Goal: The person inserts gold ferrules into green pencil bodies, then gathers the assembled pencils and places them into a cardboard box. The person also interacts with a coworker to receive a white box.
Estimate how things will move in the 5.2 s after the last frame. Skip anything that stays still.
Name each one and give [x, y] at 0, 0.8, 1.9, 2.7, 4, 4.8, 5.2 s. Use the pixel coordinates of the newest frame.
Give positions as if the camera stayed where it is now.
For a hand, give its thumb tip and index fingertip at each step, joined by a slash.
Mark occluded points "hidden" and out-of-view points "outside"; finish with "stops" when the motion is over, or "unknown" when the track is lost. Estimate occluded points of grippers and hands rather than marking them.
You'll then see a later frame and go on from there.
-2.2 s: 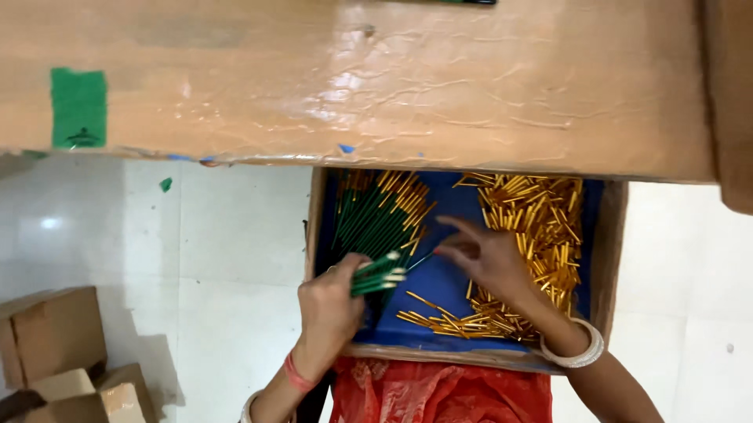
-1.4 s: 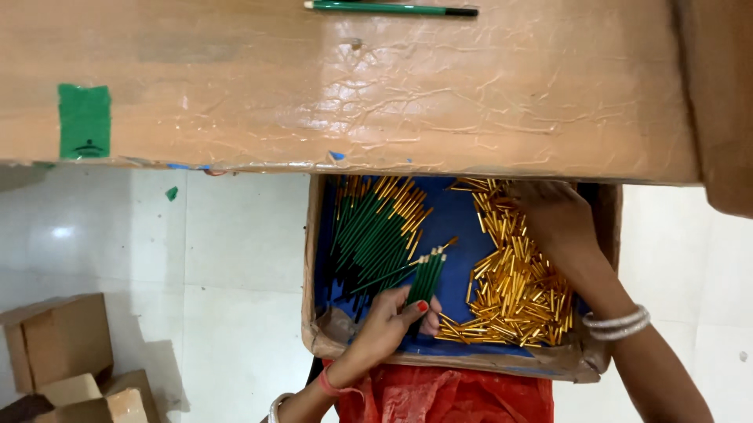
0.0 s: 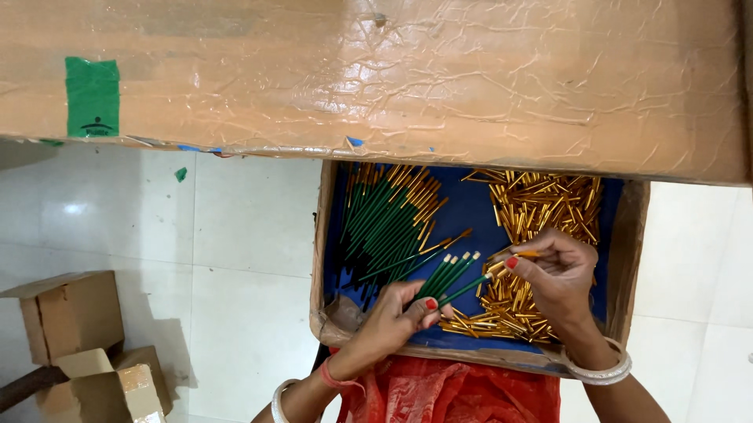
small bunch of green sticks: [442, 282] [445, 285] [436, 285] [446, 294] [387, 245] [441, 280] [449, 289]
gold ferrule: [508, 262] [511, 273] [435, 274] [435, 274] [435, 274] hidden hidden
gold ferrule: hidden hidden [505, 247] [499, 268] hidden hidden hidden
left hand: [438, 299]/[447, 313] [441, 305]/[447, 318] [419, 302]/[429, 303] [428, 306]/[435, 317] [369, 268]/[374, 252] [432, 298]/[444, 307] [439, 307]/[449, 318]
right hand: [513, 256]/[519, 254] [521, 270]/[526, 262] [515, 236]/[513, 231] [507, 248]/[502, 247] [507, 211]/[497, 194] [541, 212]/[529, 199] [533, 234]/[527, 227]

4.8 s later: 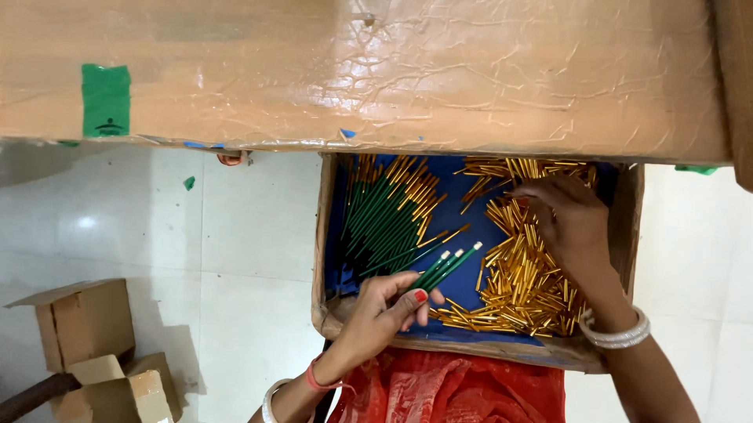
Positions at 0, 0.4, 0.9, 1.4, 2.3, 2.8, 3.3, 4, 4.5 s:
small bunch of green sticks: [435, 273] [443, 281] [441, 279] [380, 237] [431, 274] [429, 279] [393, 254] [441, 276] [436, 276]
gold ferrule: hidden [503, 238] [494, 250] hidden hidden hidden hidden hidden hidden
gold ferrule: hidden hidden hidden hidden [488, 242] [468, 246] hidden hidden hidden
gold ferrule: hidden hidden hidden hidden hidden hidden hidden [492, 223] [465, 254]
left hand: [427, 290]/[439, 299] [434, 299]/[444, 309] [432, 299]/[443, 308] [357, 260]/[361, 250] [418, 286]/[430, 309] [414, 286]/[417, 288] [369, 261]/[375, 248] [425, 289]/[442, 301] [421, 285]/[434, 283]
right hand: [531, 203]/[519, 191] [522, 223]/[516, 217] [511, 239]/[510, 233] [470, 195]/[468, 185] [494, 237]/[479, 235] [469, 243]/[459, 243] [468, 188]/[459, 175] [498, 215]/[490, 212] [472, 243]/[468, 243]

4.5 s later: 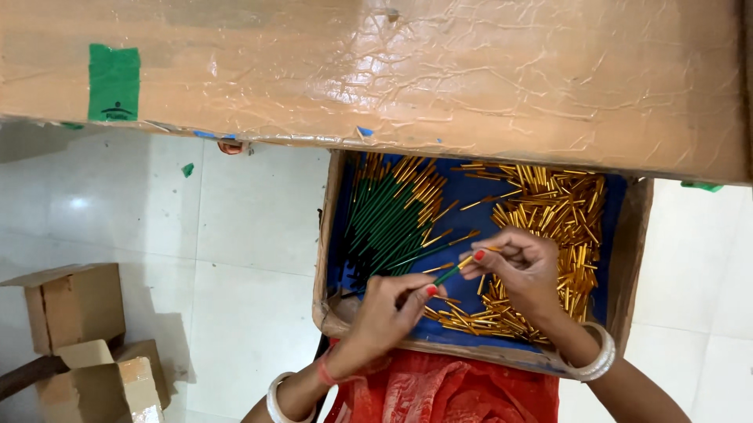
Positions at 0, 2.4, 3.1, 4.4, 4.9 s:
left hand: [429, 287]/[441, 285] outside [389, 356]/[408, 330] [280, 210]/[284, 186] [380, 248]/[379, 223]
right hand: [480, 248]/[476, 248] [479, 261]/[480, 250] [477, 256]/[475, 241] outside outside

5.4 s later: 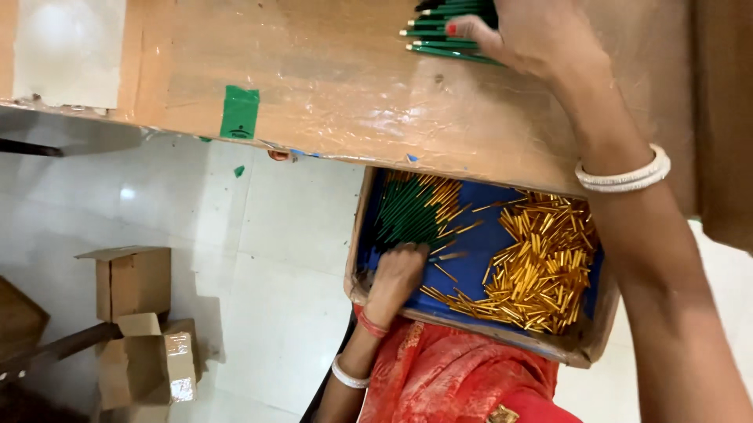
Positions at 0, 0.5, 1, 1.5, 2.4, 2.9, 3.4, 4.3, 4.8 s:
handful of green sticks with black ends: [456, 31] [451, 27] outside outside outside outside outside outside outside
left hand: [417, 265]/[423, 260] [422, 244]/[417, 241] [404, 187]/[400, 173] outside outside outside outside outside outside
right hand: [455, 31]/[486, 0] [471, 59]/[477, 9] outside outside outside outside outside outside outside

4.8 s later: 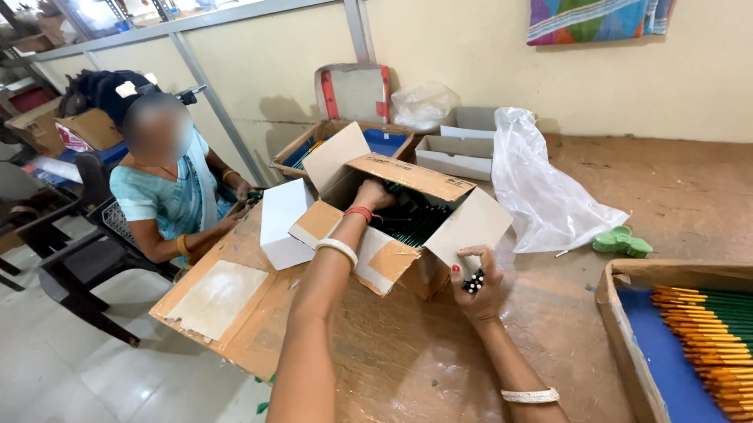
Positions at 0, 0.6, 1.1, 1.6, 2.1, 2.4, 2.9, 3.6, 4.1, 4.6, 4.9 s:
handful of green sticks with black ends: [473, 282] [479, 281] [538, 307] outside outside outside [524, 355] hidden hidden hidden hidden
thick bundle of green sticks: hidden [378, 132] [465, 352] outside outside outside [461, 358] [453, 357] outside outside outside
left hand: [393, 196]/[386, 181] [394, 108]/[394, 119] [486, 355]/[487, 355] outside outside outside [483, 375]/[478, 356] [476, 388]/[467, 385] outside outside outside
right hand: [453, 265]/[463, 253] [458, 266]/[468, 255] [514, 300]/[516, 296] outside outside outside [498, 341]/[485, 335] [482, 377]/[480, 345] outside outside outside

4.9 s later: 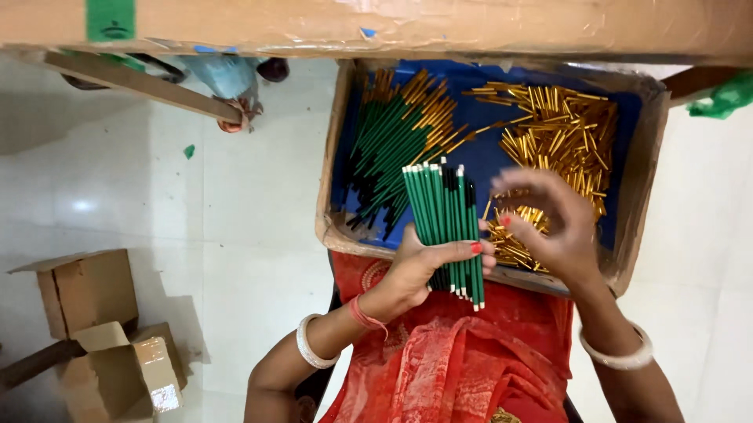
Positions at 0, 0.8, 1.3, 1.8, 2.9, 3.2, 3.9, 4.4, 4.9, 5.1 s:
thick bundle of green sticks: [447, 230] [446, 237] [439, 230] [457, 238] [443, 229] [458, 240] [439, 224] [462, 239] [448, 227] [443, 224]
few green sticks with white tips: hidden hidden [538, 298] [536, 235] [615, 294] [578, 236] [563, 317] [584, 231] [608, 225] [556, 287]
left hand: [475, 244]/[480, 223] [479, 253]/[477, 231] [478, 249]/[475, 231] [493, 259]/[498, 243] [477, 248]/[485, 229] [493, 271]/[495, 249] [477, 243]/[481, 220] [494, 273]/[489, 254] [474, 241]/[484, 222] [474, 244]/[478, 220]
right hand: [502, 216]/[504, 180] [481, 285]/[487, 282] [529, 305]/[526, 299] [496, 238]/[496, 234] [570, 295]/[551, 280] [567, 228]/[548, 231] [504, 298]/[494, 300] [547, 230]/[534, 226] [582, 214]/[566, 225] [506, 273]/[510, 255]

